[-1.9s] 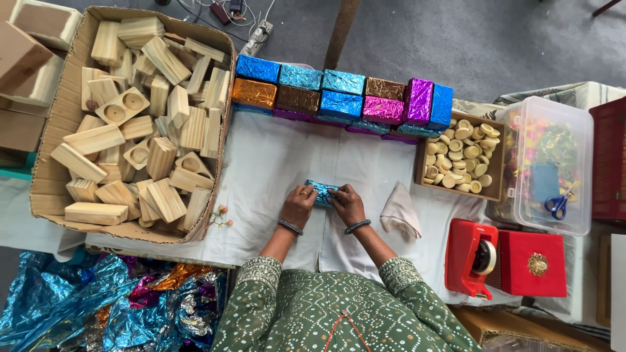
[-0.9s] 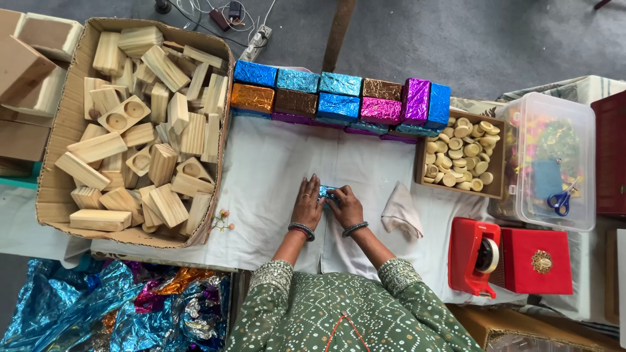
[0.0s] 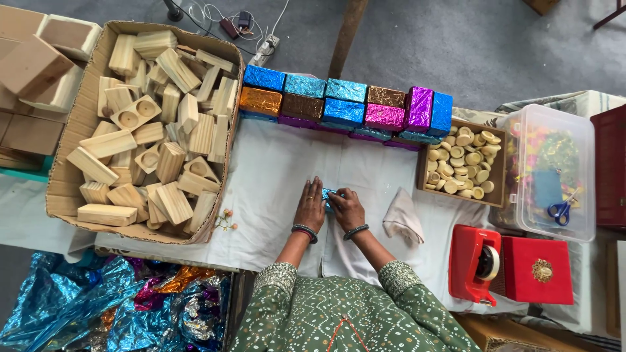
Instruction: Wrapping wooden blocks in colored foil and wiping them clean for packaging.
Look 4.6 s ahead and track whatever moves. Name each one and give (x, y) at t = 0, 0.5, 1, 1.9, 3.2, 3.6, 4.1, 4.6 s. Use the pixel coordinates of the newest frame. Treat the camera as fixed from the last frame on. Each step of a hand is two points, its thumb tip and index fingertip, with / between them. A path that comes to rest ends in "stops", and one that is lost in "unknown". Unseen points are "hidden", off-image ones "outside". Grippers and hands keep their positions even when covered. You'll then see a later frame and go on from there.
strip of clear tape: hidden hidden hidden hidden (479, 277) (473, 295) (470, 295) hidden
left hand: (325, 201)/(319, 180) (313, 221)/(306, 202) (324, 219)/(324, 198) (323, 220)/(327, 199) (320, 219)/(321, 196) (319, 220)/(321, 197) (320, 221)/(322, 198) (323, 222)/(325, 201)
right hand: (330, 201)/(328, 193) (330, 202)/(327, 194) (330, 203)/(328, 194) (351, 201)/(350, 194) (477, 282)/(480, 282) (476, 298)/(474, 296) (472, 300)/(470, 299) (401, 244)/(399, 237)

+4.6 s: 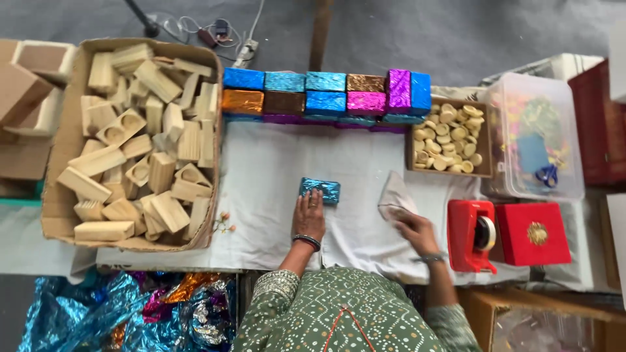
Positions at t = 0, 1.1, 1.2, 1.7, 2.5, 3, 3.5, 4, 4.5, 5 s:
pale pink wiping cloth: (395, 197) (395, 197) (395, 197) (395, 197) (395, 197) (395, 197) (395, 197) (395, 197) (352, 183) (339, 177)
left hand: (319, 211)/(319, 190) (320, 213)/(322, 191) (318, 212)/(321, 191) (299, 183)/(295, 179) (312, 194)/(301, 181) (315, 199)/(319, 180) (315, 204)/(317, 170) (312, 204)/(310, 170) (318, 207)/(312, 188) (322, 203)/(312, 188)
right hand: (397, 223)/(395, 216) (324, 186)/(336, 174) (323, 187)/(342, 176) (344, 187)/(346, 190) (348, 199)/(354, 187) (341, 205)/(342, 181) (329, 206)/(333, 170) (347, 207)/(354, 178) (357, 201)/(357, 186) (338, 193)/(337, 180)

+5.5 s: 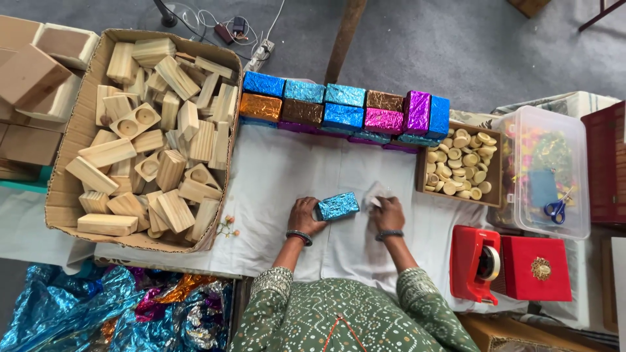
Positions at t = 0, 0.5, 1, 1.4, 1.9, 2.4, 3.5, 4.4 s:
light blue foil-wrapped block: (337, 206) (336, 206) (337, 209) (327, 216) (355, 196) (352, 188) (382, 129) (390, 125)
pale pink wiping cloth: (375, 198) (325, 234) (422, 227) stops
left hand: (327, 221)/(319, 202) (332, 223)/(317, 205) (328, 225)/(319, 204) (325, 229)/(318, 208) (342, 210)/(332, 198) (355, 188)/(354, 180) (382, 125)/(374, 121) (391, 151)/(393, 99)
right hand: (373, 208)/(375, 198) (330, 249)/(321, 235) (380, 223)/(392, 197) (336, 221)/(329, 203) (350, 202)/(368, 175) (393, 208)/(401, 200) (395, 214)/(400, 208) (428, 150)/(459, 115)

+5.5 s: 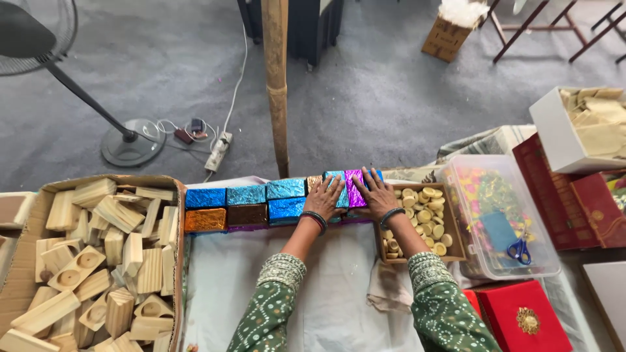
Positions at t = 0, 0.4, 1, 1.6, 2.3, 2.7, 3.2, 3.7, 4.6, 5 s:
pale pink wiping cloth: (388, 287) (387, 291) (347, 280) (369, 290) (363, 290) (363, 291) (361, 288) (363, 277) (294, 299) (300, 294)
wooden block with swivel lid: (119, 315) (119, 315) (119, 315) (119, 315) (121, 309) (81, 328) (251, 309) (300, 297) (304, 296) (298, 304)
left hand: (346, 209)/(344, 178) (329, 227)/(312, 204) (289, 336)/(295, 338) (247, 336)/(245, 331) (148, 299)/(111, 286) (92, 311)/(56, 320) (262, 299)/(248, 282) (304, 305)/(288, 279) (298, 300)/(286, 283) (301, 305)/(288, 286)
right hand: (352, 214)/(353, 175) (376, 255)/(382, 242) (352, 292)/(350, 277) (369, 313)/(370, 294) (356, 305)/(369, 297) (356, 306)/(367, 299) (353, 305)/(364, 297) (360, 287)/(365, 274) (297, 314)/(292, 300) (304, 306)/(300, 290)

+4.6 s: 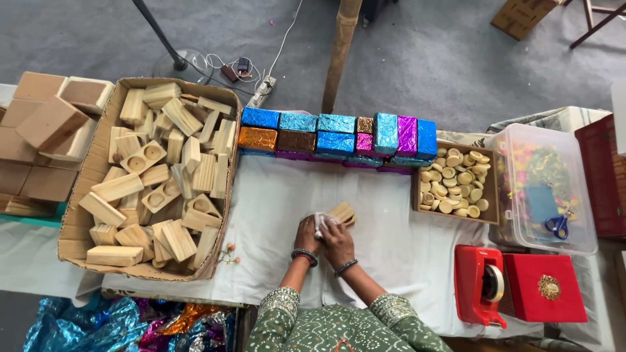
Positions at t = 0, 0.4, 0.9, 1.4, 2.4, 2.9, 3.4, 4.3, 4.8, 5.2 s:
pale pink wiping cloth: (324, 224) (329, 221) (362, 218) (363, 220) (336, 236) (338, 241) (372, 233) (336, 237) (352, 237) (355, 228)
wooden block with swivel lid: (338, 215) (336, 216) (337, 218) (348, 225) (347, 221) (355, 245) (355, 245) (339, 211) (353, 211) (345, 221)
left hand: (323, 232)/(315, 213) (327, 234)/(317, 216) (338, 235)/(320, 203) (338, 234)/(336, 216) (321, 207)/(328, 198) (323, 205)/(330, 196) (313, 231)/(309, 229) (318, 207)/(340, 215) (335, 209)/(341, 199) (318, 211)/(337, 212)
right hand: (325, 236)/(323, 222) (332, 231)/(332, 216) (366, 231)/(365, 218) (366, 229)/(365, 217) (344, 254)/(333, 237) (342, 256)/(339, 238) (378, 249)/(374, 233) (339, 248)/(335, 232) (351, 230)/(345, 229) (357, 235)/(355, 223)

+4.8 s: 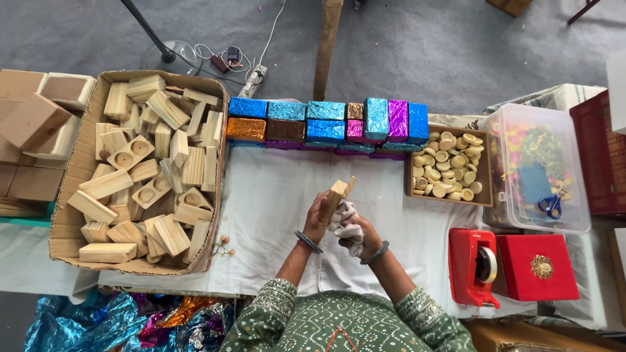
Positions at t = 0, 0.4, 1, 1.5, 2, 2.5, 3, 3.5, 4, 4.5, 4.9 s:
pale pink wiping cloth: (345, 226) (349, 216) (341, 224) (342, 220) (337, 226) (352, 215) (338, 225) (326, 241) (348, 220) (340, 210) (352, 212)
wooden block with swivel lid: (335, 198) (332, 209) (336, 212) (331, 206) (326, 214) (318, 203) (326, 202) (330, 213) (329, 211) (324, 224) (326, 206)
left hand: (327, 198)/(334, 187) (311, 201)/(330, 201) (324, 209)/(340, 216) (321, 207)/(334, 202) (325, 210)/(329, 207) (307, 198)/(325, 202) (323, 206)/(325, 188) (319, 204)/(331, 207) (334, 217)/(329, 189) (321, 192)/(341, 201) (323, 198)/(330, 183)
right hand: (344, 218)/(338, 218) (351, 223)/(348, 211) (353, 234)/(339, 214) (340, 219)/(338, 208) (341, 233)/(335, 218) (356, 218)/(356, 204) (335, 229)/(328, 220) (332, 247)/(324, 228) (345, 202)/(340, 202) (343, 208)/(335, 201) (349, 209)/(343, 202)

